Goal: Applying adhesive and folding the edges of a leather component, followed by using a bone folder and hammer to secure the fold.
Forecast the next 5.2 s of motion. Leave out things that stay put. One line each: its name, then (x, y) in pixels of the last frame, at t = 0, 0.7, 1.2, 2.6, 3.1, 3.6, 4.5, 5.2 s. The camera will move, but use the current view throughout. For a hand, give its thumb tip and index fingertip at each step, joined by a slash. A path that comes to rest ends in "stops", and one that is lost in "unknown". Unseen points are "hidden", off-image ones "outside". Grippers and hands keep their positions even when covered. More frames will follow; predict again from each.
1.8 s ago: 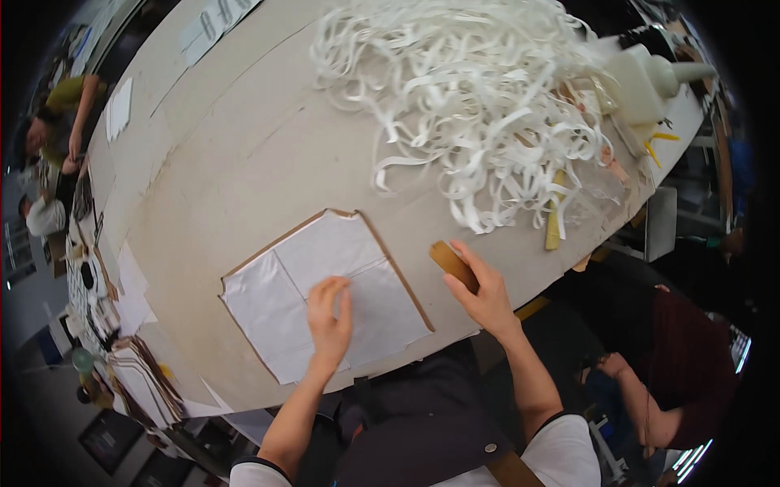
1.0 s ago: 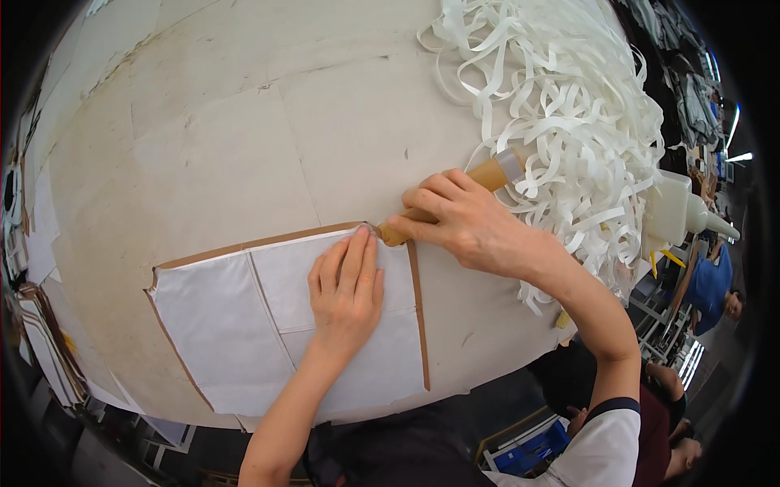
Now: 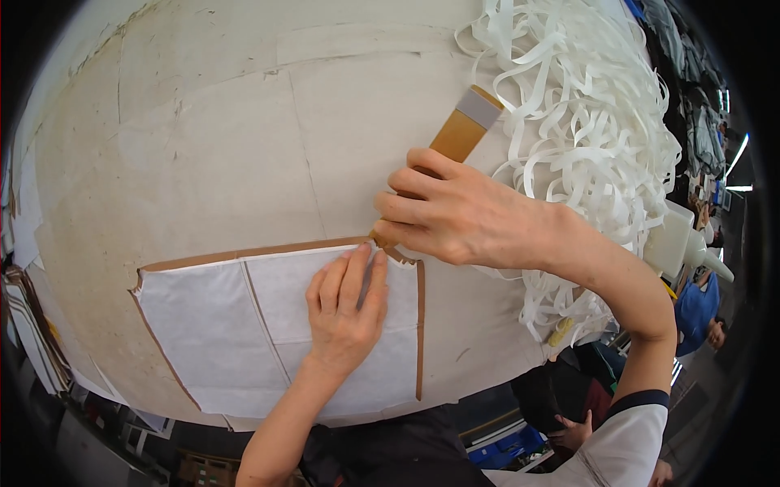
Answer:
bamboo bone folder with grey tape: (439, 166) (347, 144) (342, 237) (176, 202) (164, 191) (151, 193) (125, 195) (113, 190)
left hand: (378, 286)/(377, 257) (381, 288)/(381, 263) (384, 295)/(382, 279) (199, 291)/(175, 268) (196, 293)/(174, 269) (194, 294)/(175, 272) (197, 295)/(176, 273) (192, 291)/(170, 274)
right hand: (417, 234)/(394, 223) (372, 224)/(385, 222) (347, 253)/(317, 203) (191, 247)/(169, 246) (189, 227)/(157, 244) (173, 236)/(156, 248) (155, 249)/(158, 243) (130, 224)/(120, 234)

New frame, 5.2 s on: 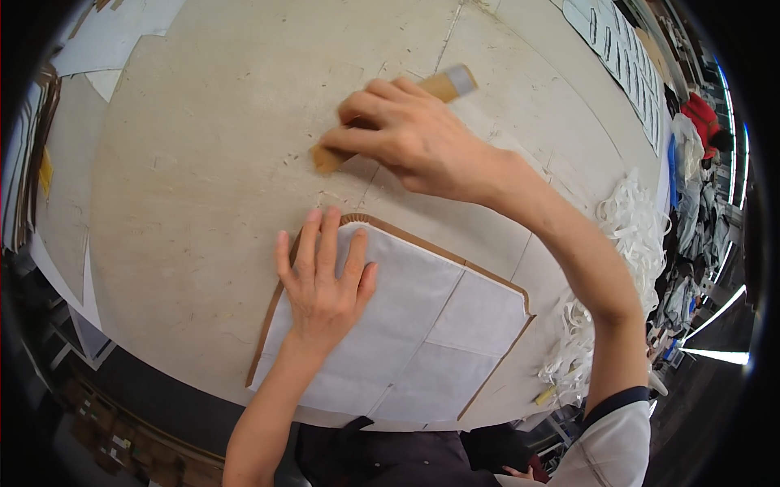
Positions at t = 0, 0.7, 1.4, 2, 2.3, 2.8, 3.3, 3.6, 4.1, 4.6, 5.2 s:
bamboo bone folder with grey tape: (395, 118) (447, 140) stops
yellow-handled hammer with wrapped head: (545, 396) (545, 396) (545, 396) (545, 396) (559, 371) (576, 409) (547, 457) (525, 356) (503, 308) (477, 297) (486, 298)
left hand: (368, 261)/(357, 233) (356, 255)/(358, 223) (384, 265)/(397, 227) (383, 245)/(422, 225) (382, 236)/(411, 212) (389, 247)/(421, 227) (403, 263)/(439, 240) (412, 272)/(448, 252) (422, 283)/(445, 267) stops
right hand: (374, 161)/(353, 159) (355, 278)/(362, 234) (414, 300)/(443, 277) (527, 415)/(532, 411) (540, 386)/(542, 384) (550, 428)/(558, 426) (524, 441)/(527, 439) (492, 373)/(510, 359) (473, 307)/(498, 281) (461, 300)/(489, 270) (465, 306)/(492, 276)

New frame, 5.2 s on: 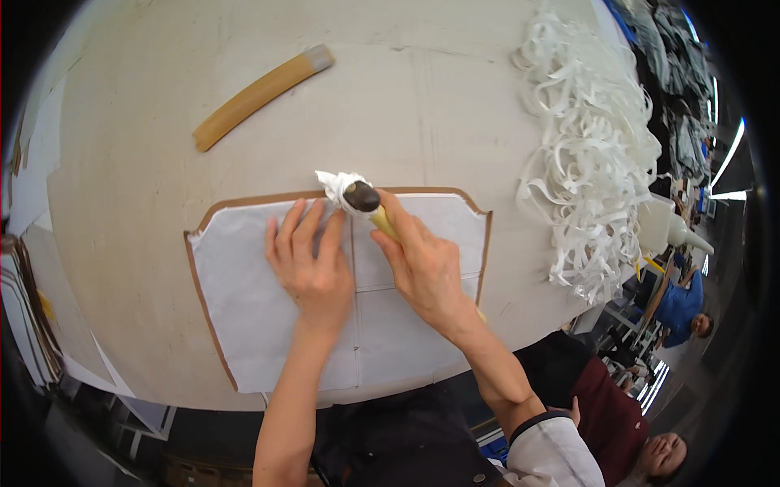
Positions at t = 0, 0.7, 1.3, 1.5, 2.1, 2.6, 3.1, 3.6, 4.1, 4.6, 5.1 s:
brown leather panel with white lining: (341, 290) (341, 290) (341, 290) (341, 290) (341, 290) (341, 290) (341, 290) (341, 290) (341, 290) (341, 281) (508, 465)
yellow-handled hammer with wrapped head: (381, 222) (499, 235) (474, 221) (486, 230) (487, 222) (265, 216) (265, 202) (242, 212) (249, 215) (518, 284) (574, 402)
left hand: (328, 238)/(340, 211) (428, 228)/(439, 202) (425, 228)/(439, 205) (425, 229)/(439, 205) (432, 247)/(439, 215) (240, 260)/(224, 236) (245, 252)/(228, 229) (239, 251)/(225, 236) (234, 261)/(225, 245) (204, 260)/(192, 260) (516, 446)/(468, 445)
right hand: (380, 240)/(385, 194) (478, 249)/(503, 209) (465, 234)/(485, 187) (471, 241)/(489, 198) (478, 239)/(491, 206) (281, 234)/(246, 179) (267, 222)/(218, 179) (252, 232)/(205, 192) (262, 234)/(226, 194) (510, 291)/(530, 271) (462, 453)/(523, 415)

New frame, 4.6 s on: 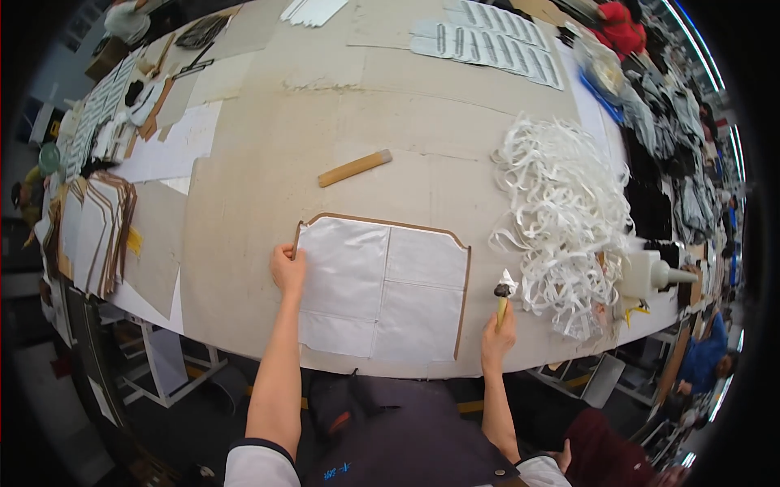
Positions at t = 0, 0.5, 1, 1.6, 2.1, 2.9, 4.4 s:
brown leather panel with white lining: (381, 290) (455, 353) (576, 461) (679, 448) stops
bamboo bone folder with grey tape: (355, 167) (355, 167) (355, 167) (355, 167) (351, 159) (558, 369) hidden
yellow-handled hammer with wrapped head: (502, 309) (534, 378) (534, 378) (534, 378) (509, 349) (455, 273) (455, 273)
left hand: (301, 251)/(292, 249) (451, 313)/(427, 318) (622, 423)/(608, 419) (460, 244)/(460, 238) (333, 172)/(326, 161) (550, 351)/(554, 336) (574, 321)/(587, 321)
right hand: (495, 312)/(509, 297) (433, 376)/(477, 352) (557, 460)/(573, 446) (553, 418)/(556, 410) (474, 366)/(485, 366) (560, 383)/(556, 380) (603, 343)/(602, 337)

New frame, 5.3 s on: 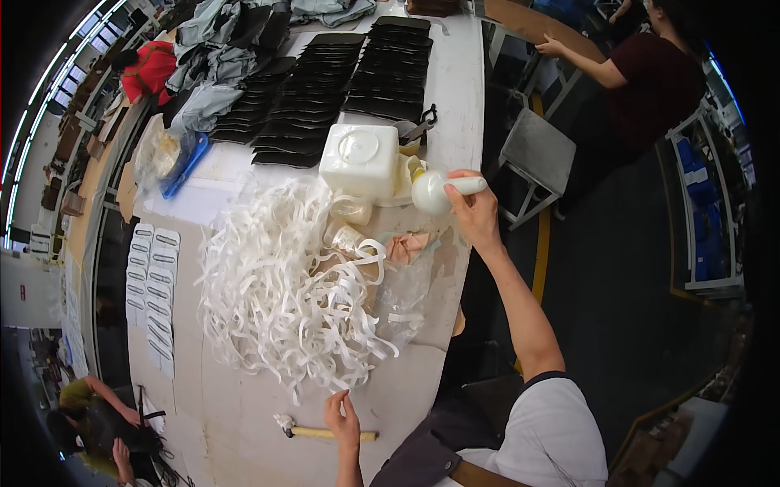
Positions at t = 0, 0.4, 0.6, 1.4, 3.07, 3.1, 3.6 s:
white conical glue pot cap: (444, 190) (429, 170) (425, 157) (400, 155) hidden hidden hidden
left hand: (346, 397)/(347, 391) (346, 400)/(347, 395) (343, 406)/(343, 401) (348, 461)/(347, 455) unknown
right hand: (446, 191)/(452, 177) (433, 165)/(437, 158) (419, 140)/(430, 139) (390, 150)/(399, 140) outside outside outside

